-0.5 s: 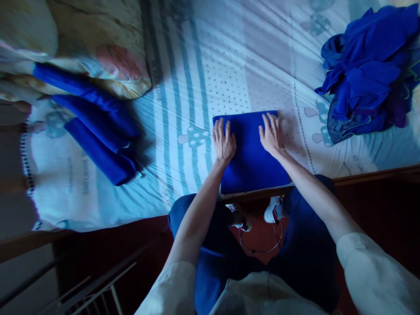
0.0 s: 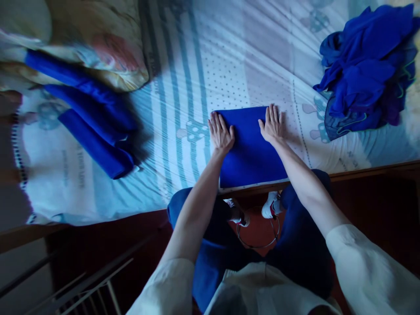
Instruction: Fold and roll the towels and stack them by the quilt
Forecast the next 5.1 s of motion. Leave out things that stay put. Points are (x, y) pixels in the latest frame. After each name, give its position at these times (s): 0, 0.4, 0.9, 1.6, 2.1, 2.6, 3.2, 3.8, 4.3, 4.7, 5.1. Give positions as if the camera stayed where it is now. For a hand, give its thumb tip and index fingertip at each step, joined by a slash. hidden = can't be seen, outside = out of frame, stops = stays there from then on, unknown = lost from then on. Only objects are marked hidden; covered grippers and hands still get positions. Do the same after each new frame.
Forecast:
blue towel: (248, 147) (250, 148) (250, 148) (251, 148) (252, 147) (252, 147) (252, 151) (252, 155) (251, 152) (252, 154) (252, 155)
left hand: (236, 126)/(223, 112) (237, 153)/(228, 139) (232, 183)/(223, 171) (222, 189)/(220, 183) (224, 185)/(224, 180) (221, 182)/(224, 182) (220, 187)/(219, 187) (223, 189)/(223, 185) (223, 183)/(221, 181) stops
right hand: (258, 121)/(265, 105) (266, 141)/(273, 127) (273, 173)/(276, 160) unknown

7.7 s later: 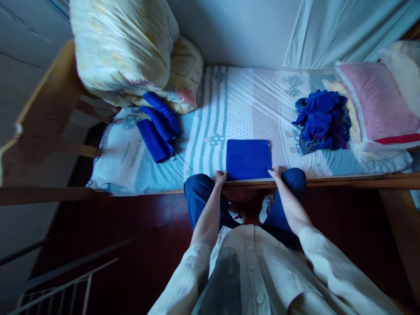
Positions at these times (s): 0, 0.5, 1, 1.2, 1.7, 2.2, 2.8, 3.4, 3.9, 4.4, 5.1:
left hand: (226, 172)/(223, 173) (234, 177)/(234, 171) (229, 182)/(234, 170) (228, 180)/(234, 170) (228, 182)/(234, 174) (226, 182)/(231, 176) (226, 174)/(227, 172) stops
right hand: (268, 170)/(270, 170) (265, 175)/(263, 169) (268, 177)/(263, 168) (269, 175)/(263, 168) (270, 178)/(264, 172) (272, 178)/(267, 174) (269, 173)/(268, 168) (269, 169)/(269, 172) stops

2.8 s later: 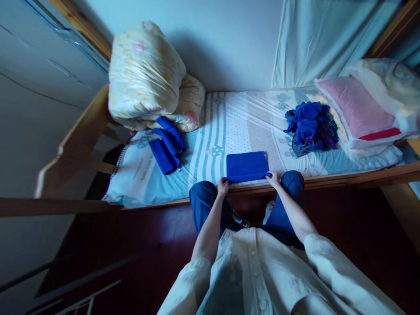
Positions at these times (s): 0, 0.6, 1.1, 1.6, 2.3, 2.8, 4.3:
left hand: (227, 180)/(228, 178) (225, 179)/(226, 179) (225, 179)/(226, 179) (226, 180)/(227, 180) (227, 179)/(227, 180) (227, 179)/(227, 179) (231, 190)/(235, 183)

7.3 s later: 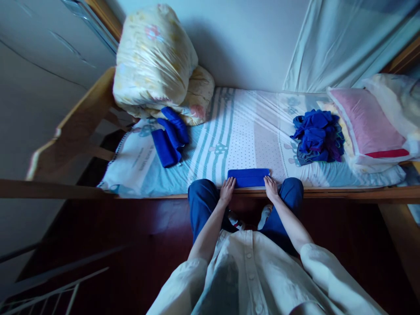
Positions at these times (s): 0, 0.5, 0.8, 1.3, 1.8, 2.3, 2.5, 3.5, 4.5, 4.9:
blue towel: (249, 178) (250, 181) (249, 183) (249, 180) (249, 178) (248, 179) (248, 178) (250, 176) (220, 157) (175, 149)
left hand: (229, 189)/(236, 177) (228, 192)/(236, 182) (229, 193)/(236, 184) (228, 184)/(228, 176) (227, 177)/(227, 178) (227, 177)/(226, 177) (225, 178)/(226, 178) (233, 171)/(230, 180) (214, 159)/(206, 146) (187, 163)/(178, 157)
right hand: (267, 185)/(262, 177) (269, 187)/(263, 181) (270, 189)/(265, 184) (268, 182)/(267, 177) (267, 177)/(268, 179) (267, 177)/(269, 178) (267, 177)/(269, 179) (263, 185)/(260, 175) (208, 156)/(212, 155) (145, 153)/(157, 149)

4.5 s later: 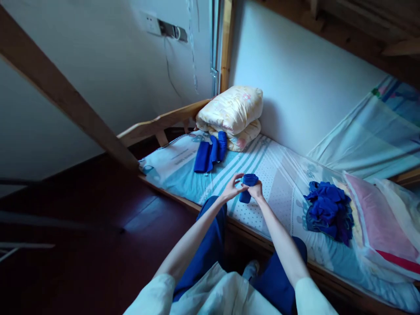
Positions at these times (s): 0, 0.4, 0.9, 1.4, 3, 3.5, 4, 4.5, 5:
blue towel: (247, 187) (218, 166) (202, 163) (203, 164) (208, 166) stops
blue towel: hidden hidden hidden hidden (326, 208) (327, 205) (274, 214) (271, 239) (273, 258)
left hand: (246, 187)/(244, 175) (219, 179)/(214, 171) (204, 173)/(200, 169) (204, 174)/(201, 169) (211, 230)/(218, 214) unknown
right hand: (241, 183)/(244, 183) (204, 160)/(210, 160) (189, 159)/(196, 157) (189, 160)/(196, 158) (305, 217)/(308, 214) (302, 208)/(302, 205) (241, 229)/(240, 231) (253, 272)/(254, 260) (267, 266)/(264, 264)

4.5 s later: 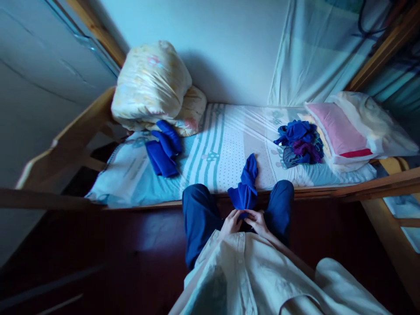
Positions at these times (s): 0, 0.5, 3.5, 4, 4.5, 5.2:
blue towel: (245, 190) (241, 202) (190, 208) (197, 200) (236, 173) (228, 156)
left hand: (242, 218)/(247, 212) (221, 222)/(232, 211) unknown
right hand: (243, 217)/(242, 210) (252, 208)/(249, 208) (320, 186)/(314, 183) (325, 190)/(318, 189) (300, 149)/(298, 151) unknown

